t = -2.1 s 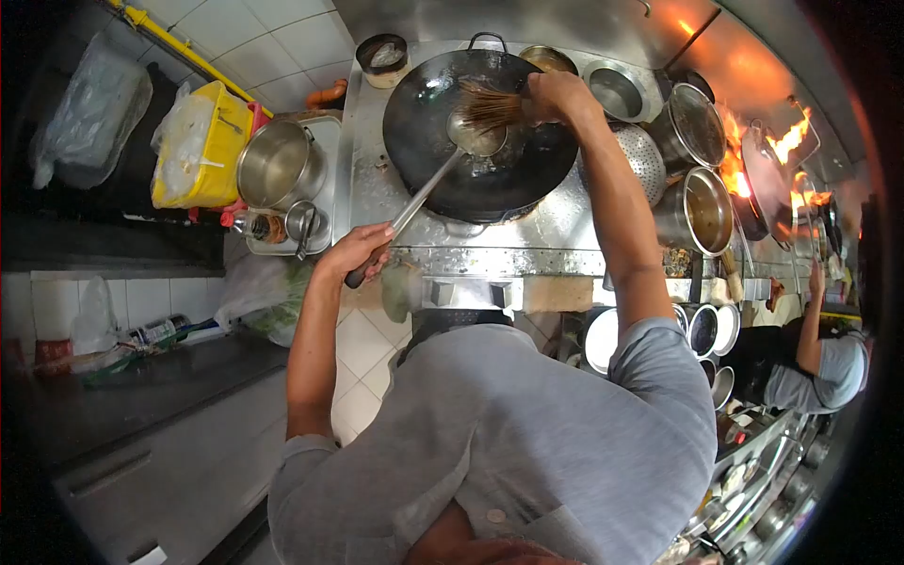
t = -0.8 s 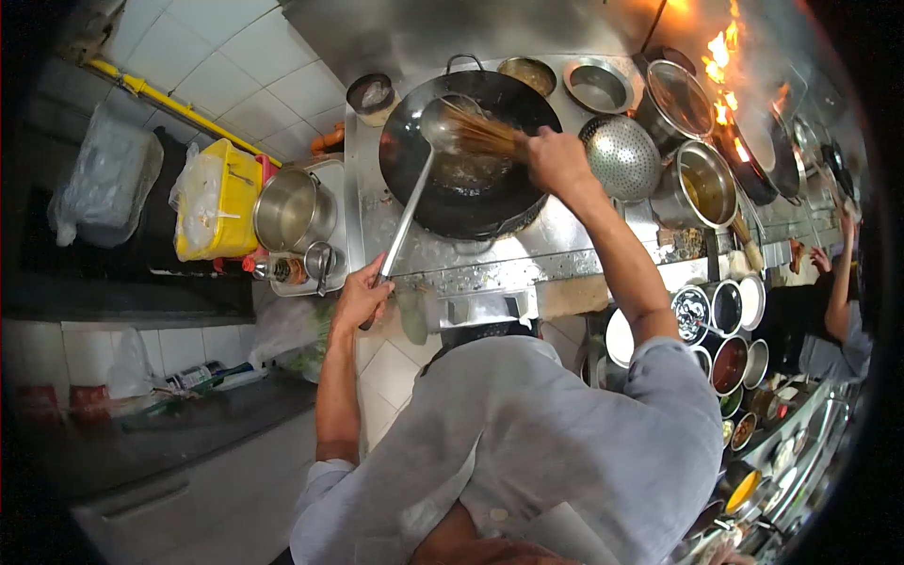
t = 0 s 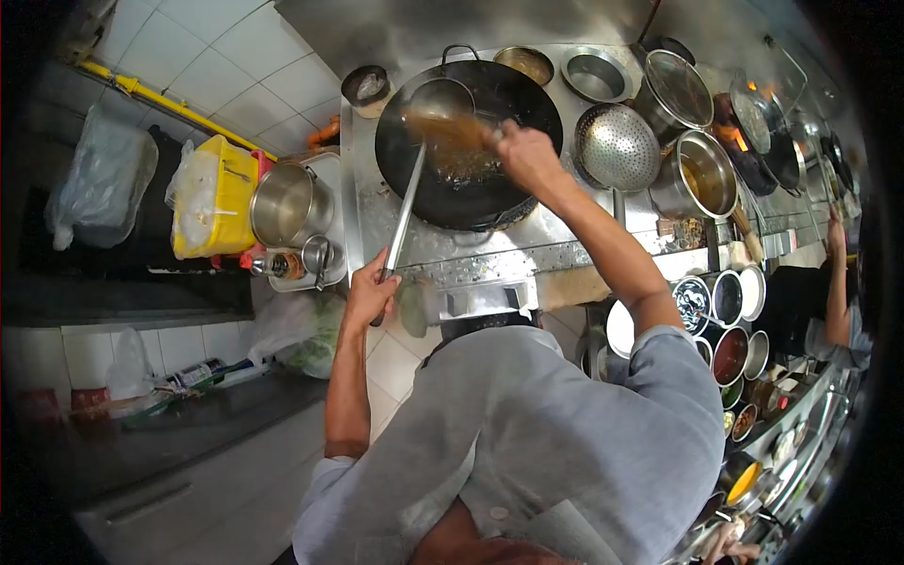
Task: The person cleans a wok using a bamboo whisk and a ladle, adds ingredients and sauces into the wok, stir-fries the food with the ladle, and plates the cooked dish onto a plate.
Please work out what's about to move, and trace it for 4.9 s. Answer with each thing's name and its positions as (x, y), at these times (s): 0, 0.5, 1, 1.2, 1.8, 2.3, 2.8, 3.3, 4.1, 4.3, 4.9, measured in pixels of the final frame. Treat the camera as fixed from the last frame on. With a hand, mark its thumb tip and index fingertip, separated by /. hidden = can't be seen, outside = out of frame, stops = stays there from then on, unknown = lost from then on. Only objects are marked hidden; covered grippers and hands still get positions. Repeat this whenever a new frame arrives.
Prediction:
long steel ladle: (414, 181) (411, 191) (402, 186) (420, 174) (423, 191) (435, 220) (528, 168) (583, 238) (570, 229) stops
bamboo whisk: (459, 133) (479, 103) (502, 89) (570, 110) (537, 148) (557, 170) (667, 227) (610, 208) (444, 167) (428, 105) (438, 124)
left hand: (397, 280)/(388, 248) (396, 284)/(386, 254) (388, 285)/(376, 249) (402, 275)/(392, 235) (415, 282)/(405, 251) (424, 273)/(430, 263) (492, 267)/(494, 221) (566, 279)/(572, 256) (495, 222)/(488, 225) stops
right hand: (511, 149)/(487, 131) (527, 141)/(509, 110) (541, 152)/(552, 117) (571, 173)/(583, 158) (553, 211)/(573, 182) (569, 220)/(577, 205) (632, 276)/(649, 259) (600, 266)/(607, 250) (451, 159)/(469, 143) (435, 126)/(456, 117) (450, 136)/(468, 135)

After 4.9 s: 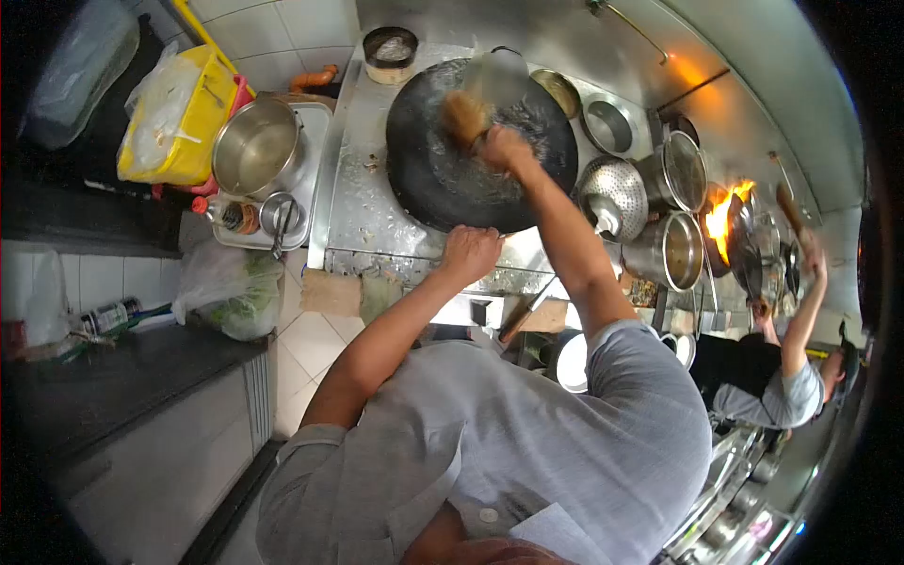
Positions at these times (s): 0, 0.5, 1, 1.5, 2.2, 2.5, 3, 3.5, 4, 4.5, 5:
black wok: (482, 147) (481, 146) (482, 145) (480, 148) (482, 152) (482, 152) (482, 152) (477, 153) (486, 169) (530, 163) (520, 162)
bamboo whisk: (470, 123) (478, 98) (530, 115) (504, 137) (503, 202) (486, 121) (465, 193) (465, 168) (572, 256) (533, 172) (489, 225)
green cloth: (379, 297) (379, 297) (379, 297) (379, 297) (379, 297) (375, 285) (424, 249) (439, 232) (400, 233) (442, 215) (419, 213)
left hand: (500, 246)/(489, 248) (494, 238)/(483, 242) (491, 239)/(478, 242) (488, 239)/(474, 242) (426, 257)/(407, 226) (388, 291)/(363, 277) (408, 226)/(429, 228) (451, 221)/(438, 210) (422, 229)/(412, 212) (472, 235)/(441, 195) (451, 240)/(420, 203)
right hand: (481, 140)/(495, 145) (491, 121)/(499, 121) (556, 136)/(558, 129) (527, 137)/(528, 136) (534, 220)/(540, 211) (505, 146)/(515, 149) (494, 216)/(501, 201) (491, 193)/(490, 186) (572, 307)/(582, 291) (534, 229)/(555, 212) (497, 287)/(516, 255)

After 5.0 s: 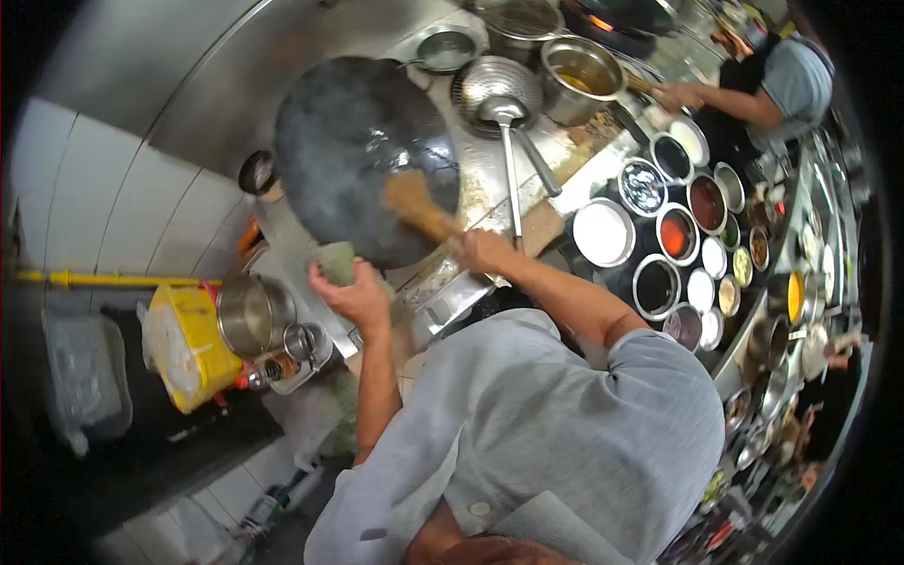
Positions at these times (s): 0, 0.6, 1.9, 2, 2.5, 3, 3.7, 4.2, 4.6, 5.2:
black wok: (367, 161) (371, 195) (366, 171) stops
long steel ladle: (510, 172) (510, 172) (571, 124) (593, 114) (610, 102) (600, 111) (485, 249) (719, 263) (726, 264) (739, 269)
bamboo whisk: (424, 212) (482, 222) stops
green cloth: (336, 263) (374, 290) (396, 252) (397, 253) (404, 331) (402, 332) (401, 330) (401, 337) stops
left hand: (357, 261)/(317, 260) (363, 265)/(365, 269) (385, 238)/(381, 241) (378, 241)/(387, 239) (399, 322)/(377, 327) (396, 327)/(379, 329) (399, 327)/(393, 319) (388, 320)/(377, 326) (390, 334)/(371, 350) (402, 361)/(380, 370)
right hand: (455, 250)/(447, 215) (489, 262)/(501, 231) (562, 220)/(567, 194) (591, 193)/(602, 159) (632, 128)/(631, 115) (650, 195)/(639, 163) (504, 307)/(499, 260) (692, 327)/(706, 295) (716, 307)/(716, 288) (737, 312)/(738, 323)

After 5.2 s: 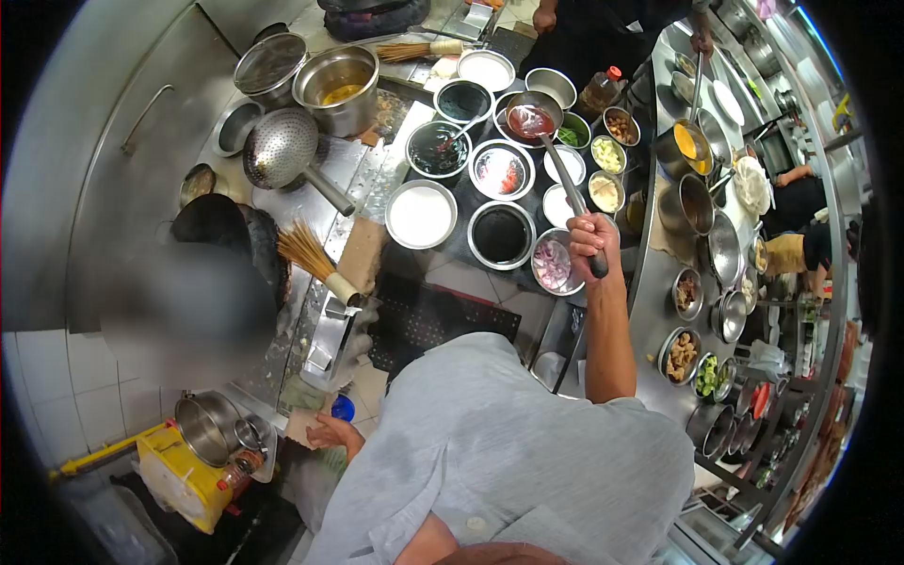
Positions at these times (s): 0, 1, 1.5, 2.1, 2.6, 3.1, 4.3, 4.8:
long steel ladle: (559, 169) (271, 229) (234, 278) stops
steel ingredient bowl: (681, 356) (681, 356) (681, 356) (681, 356) (680, 356) (684, 360) (580, 180) (591, 162)
left hand: (314, 415)/(305, 429) (246, 359)/(228, 351) (242, 326)/(242, 319) (308, 348)/(298, 333) (582, 295)/(587, 284) (671, 323)/(666, 318) (549, 196)/(547, 201) (565, 173)/(564, 177)
right hand: (588, 214)/(595, 226) (381, 282)/(372, 297) (266, 323)/(260, 307) (509, 289)/(500, 289) (674, 379)/(671, 383) (685, 383)/(684, 390) (601, 150)/(600, 151) (612, 148)/(616, 144)

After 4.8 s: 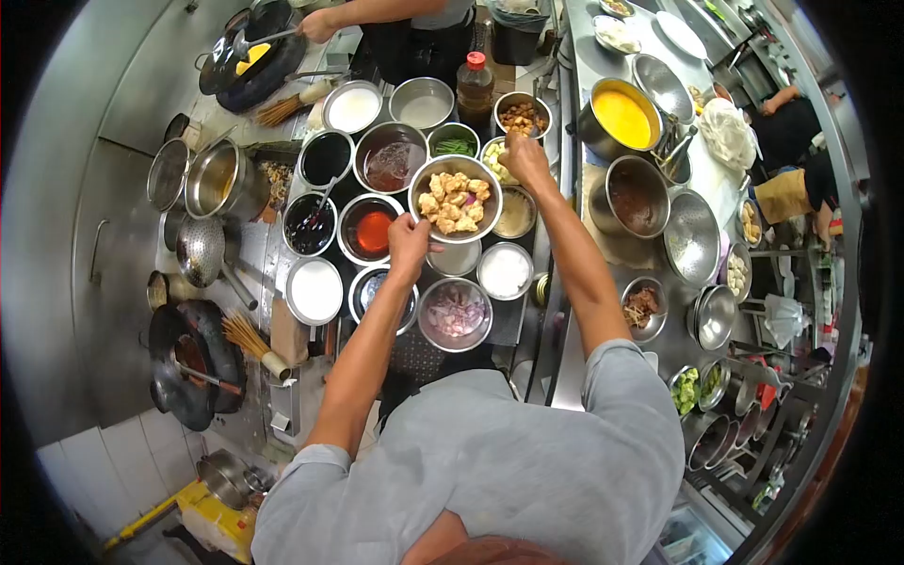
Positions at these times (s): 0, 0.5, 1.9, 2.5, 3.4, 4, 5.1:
steel ingredient bowl: (455, 199) (460, 183) (194, 442) (169, 393) (159, 409) (557, 457) hidden
left hand: (428, 221)/(428, 226) (431, 211)/(434, 210) (210, 453)/(212, 447) (173, 391)/(171, 389) (174, 421)/(175, 416) (400, 437)/(402, 433) (228, 446)/(225, 441)
right hand: (503, 155)/(509, 147) (511, 115)/(515, 109) (213, 369)/(213, 349) (212, 406)/(211, 390) (206, 401)/(214, 380) (540, 457)/(536, 454) (229, 384)/(223, 364)

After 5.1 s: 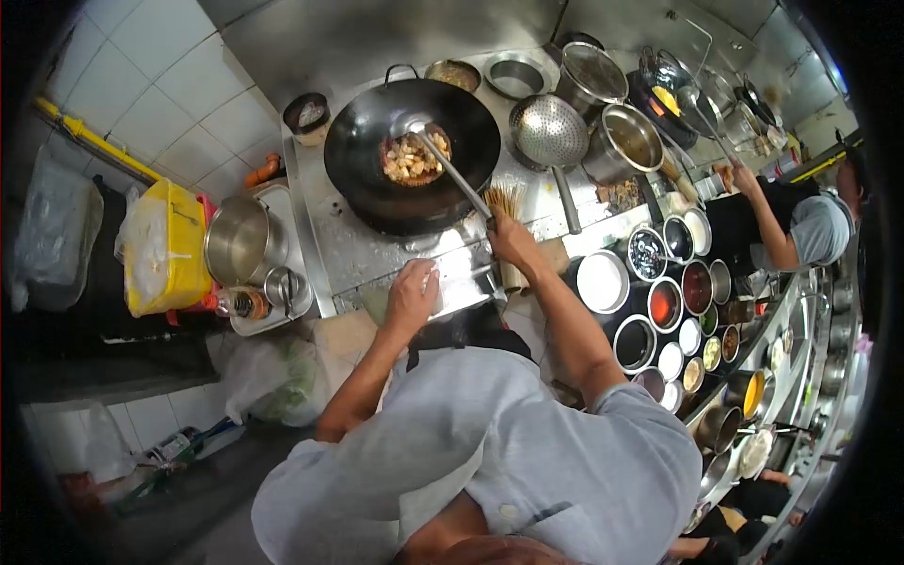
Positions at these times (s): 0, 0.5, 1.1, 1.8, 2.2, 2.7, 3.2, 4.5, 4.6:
long steel ladle: (458, 181) (557, 43) (561, 54) (497, 83) (537, 78) (537, 81) (592, 152) (615, 375) (624, 373)
left hand: (435, 276)/(433, 267) (431, 261)/(426, 252) (434, 254)/(422, 245) (453, 208)/(446, 202) (458, 208)/(452, 212) (469, 203)/(464, 208) (483, 220)/(480, 207) (578, 289)/(582, 289) (579, 290)/(582, 289)
right hand: (488, 236)/(499, 217) (546, 94)/(551, 82) (568, 130)/(573, 107) (518, 98)/(518, 104) (551, 117)/(549, 106) (545, 88)/(547, 89) (594, 239)/(606, 214) (569, 419)/(599, 392) (578, 422)/(605, 396)

